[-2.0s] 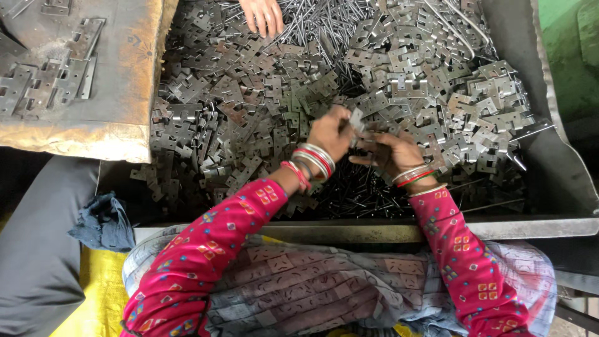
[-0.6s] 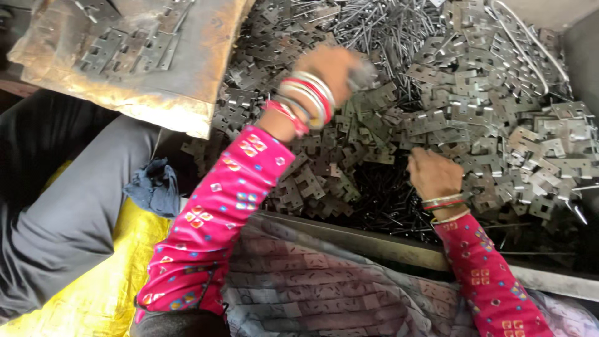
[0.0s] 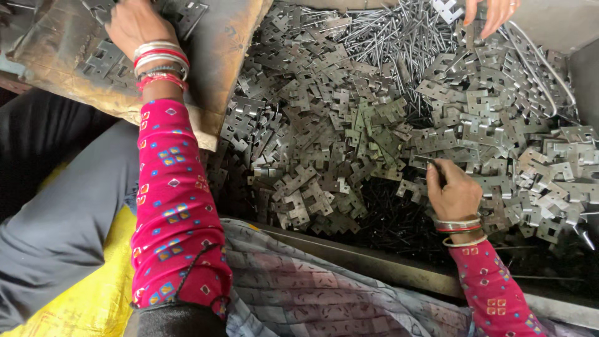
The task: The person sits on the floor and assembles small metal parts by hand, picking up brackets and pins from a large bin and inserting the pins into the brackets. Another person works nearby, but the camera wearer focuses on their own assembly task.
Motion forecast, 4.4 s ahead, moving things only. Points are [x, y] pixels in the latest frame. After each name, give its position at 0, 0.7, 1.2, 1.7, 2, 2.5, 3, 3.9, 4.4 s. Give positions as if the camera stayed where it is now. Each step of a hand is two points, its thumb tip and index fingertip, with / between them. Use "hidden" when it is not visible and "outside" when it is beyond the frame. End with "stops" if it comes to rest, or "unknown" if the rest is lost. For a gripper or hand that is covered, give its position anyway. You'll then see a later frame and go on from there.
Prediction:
notched steel hinge leaf: hidden hidden hidden hidden [412, 143] [387, 166] [405, 134] [390, 163] [398, 164]
notched steel hinge leaf: hidden [437, 181] [430, 173] [401, 191] [402, 187] [403, 181] [403, 174] [402, 164] [406, 161]
left hand: [143, 14]/[144, 11] [374, 109]/[375, 106] [395, 173]/[402, 163] [398, 169]/[401, 155] [413, 137]/[409, 137] [387, 167]/[384, 162] [402, 144]/[392, 132] [380, 181]/[380, 167] [388, 170]/[394, 167]
right hand: [430, 165]/[436, 161] [451, 159]/[449, 158] [416, 170]/[426, 165] [398, 206]/[402, 193] [392, 205]/[395, 193] [384, 198]/[391, 191] [387, 182]/[392, 176] [424, 166]/[393, 158] [405, 191]/[407, 181]

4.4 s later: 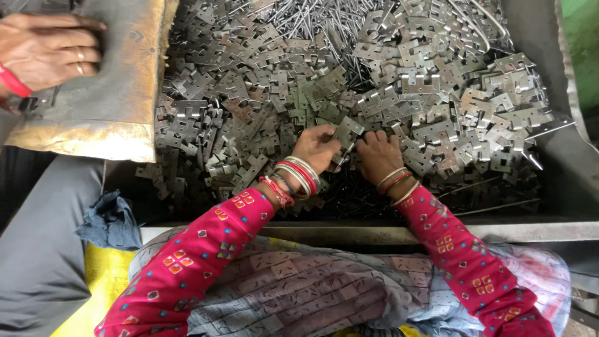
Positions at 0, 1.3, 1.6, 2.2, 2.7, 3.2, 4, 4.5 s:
notched steel hinge leaf: hidden hidden hidden hidden [331, 152] [334, 139] [339, 114] [342, 130]
notched steel hinge leaf: hidden hidden hidden hidden hidden [388, 120] [372, 143] [347, 134]
left hand: [338, 144]/[343, 139] [281, 106]/[273, 107] [314, 186]/[314, 178] [318, 176]/[318, 172] [319, 143]/[318, 137] [329, 132]/[330, 135] [338, 124]/[338, 112] [334, 139]/[336, 123]
right hand: [364, 160]/[363, 150] [347, 177]/[353, 163] [344, 176]/[346, 164] [343, 171]/[343, 158] [344, 168]/[347, 157] [381, 121]/[374, 118] [369, 132]/[352, 127] [378, 124]/[352, 121]

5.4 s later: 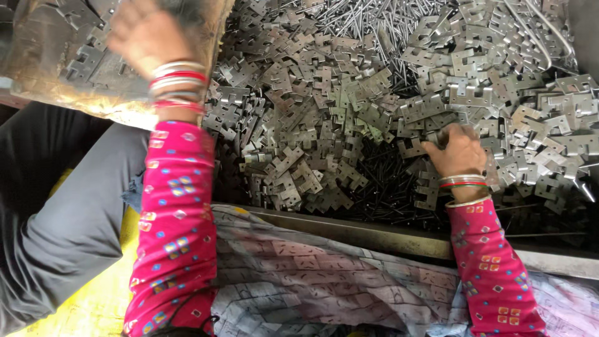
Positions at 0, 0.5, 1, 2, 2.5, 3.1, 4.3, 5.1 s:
notched steel hinge leaf: hidden [440, 137] [436, 139] [428, 142] [400, 139] [364, 75] hidden hidden
notched steel hinge leaf: hidden hidden hidden [381, 105] [393, 138] [360, 73] hidden hidden
left hand: [168, 32]/[153, 27] [364, 169]/[364, 166] [364, 164]/[363, 163] [379, 107]/[377, 100] [389, 152]/[387, 127] [336, 99]/[350, 71] [346, 127]/[344, 127] [359, 151]/[355, 149]
right hand: [424, 145]/[442, 137] [457, 122]/[453, 117] [380, 160]/[378, 151] [430, 119]/[420, 118] [419, 123]/[382, 128] [425, 152]/[449, 142] [471, 124]/[464, 121] [386, 178]/[384, 163]

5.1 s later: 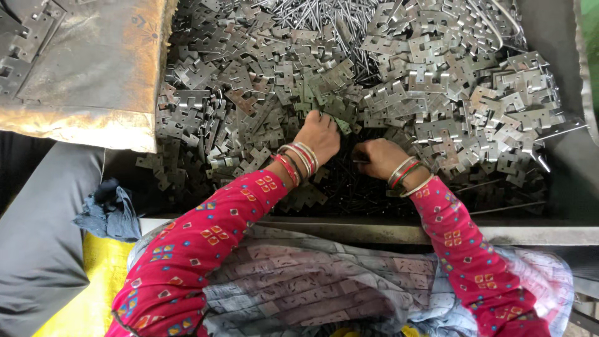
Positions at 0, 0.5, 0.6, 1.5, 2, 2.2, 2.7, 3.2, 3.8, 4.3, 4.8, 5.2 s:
notched steel hinge leaf: hidden hidden hidden [404, 122] [377, 121] [365, 109] [233, 84] [94, 57] stops
notched steel hinge leaf: hidden hidden hidden [341, 83] [369, 120] [359, 105] [225, 81] [83, 55] stops
notched steel hinge leaf: hidden hidden hidden hidden hidden hidden hidden hidden hidden hidden [432, 106] [366, 130]
left hand: [330, 143]/[326, 141] [325, 139]/[321, 131] [323, 153]/[318, 144] [331, 93]/[338, 75] [364, 147]/[363, 123] [347, 116]/[348, 96] [161, 29]/[159, 27] [167, 25]/[152, 21] [317, 155]/[316, 150] [326, 151]/[323, 147] [329, 146]/[327, 138] [331, 140]/[328, 137]
right hand: [359, 167]/[356, 152] [360, 167]/[355, 154] [359, 169]/[354, 154] [404, 101]/[400, 105] [402, 108]/[362, 108] [400, 103]/[384, 101] [382, 145]/[397, 131] [384, 146]/[399, 137] [381, 145]/[398, 127] [377, 145]/[390, 133] [461, 80]/[424, 88] [356, 135]/[362, 127]

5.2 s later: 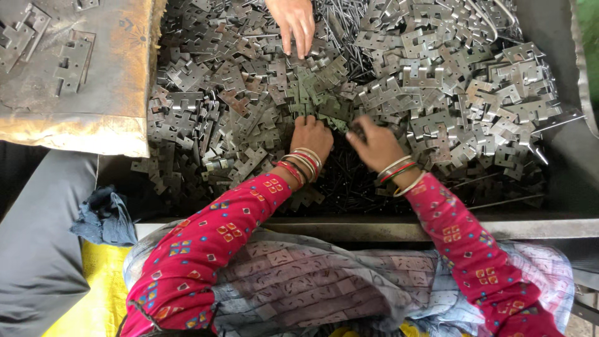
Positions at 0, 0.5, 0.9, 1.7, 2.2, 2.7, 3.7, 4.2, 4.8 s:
notched steel hinge leaf: [357, 129] [353, 137] [401, 119] [366, 117] [338, 80] [251, 71] [82, 52] stops
notched steel hinge leaf: hidden [339, 124] [351, 112] [359, 116] [333, 78] [245, 69] [71, 50] stops
notched steel hinge leaf: hidden hidden hidden hidden hidden hidden [430, 63] [398, 86] [361, 131]
left hand: [323, 140]/[320, 137] [332, 137]/[329, 129] [350, 110]/[341, 105] [351, 133]/[345, 99] [316, 106]/[324, 80] [77, 32]/[72, 34] [341, 126]/[347, 108] [335, 139]/[333, 139] [337, 146]/[334, 150]
right hand: [347, 135]/[354, 126] [344, 146]/[351, 134] [409, 90]/[401, 99] [380, 108]/[366, 110] [361, 160]/[374, 145] [360, 155]/[368, 146] [430, 95]/[441, 73] [409, 110]/[413, 85] [362, 133]/[353, 119]

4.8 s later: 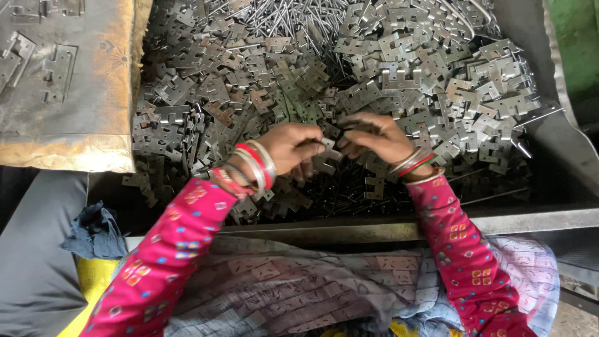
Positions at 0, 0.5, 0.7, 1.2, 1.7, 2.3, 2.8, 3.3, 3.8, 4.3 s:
notched steel hinge leaf: [348, 134] [324, 159] [340, 140] hidden hidden [331, 152] [358, 139] [337, 135] [297, 96] hidden
notched steel hinge leaf: [326, 155] [309, 131] [307, 124] [321, 123] [318, 125] [316, 120] [315, 116] [330, 134] [292, 93] hidden
left hand: [324, 150]/[321, 154] [312, 140]/[314, 134] [311, 135]/[307, 129] [318, 123]/[316, 106] [314, 122]/[313, 116] [312, 117]/[311, 107] [316, 120]/[311, 108] [331, 157]/[323, 133] [291, 107]/[289, 90] [55, 73]/[52, 80]
right hand: [350, 137]/[341, 122] [326, 172]/[325, 156] [340, 141]/[339, 132] [323, 152]/[329, 146] [323, 170]/[329, 159] [326, 162]/[330, 152] [347, 124]/[338, 124] [349, 122]/[328, 124] [361, 155]/[375, 144] [365, 149]/[383, 135]

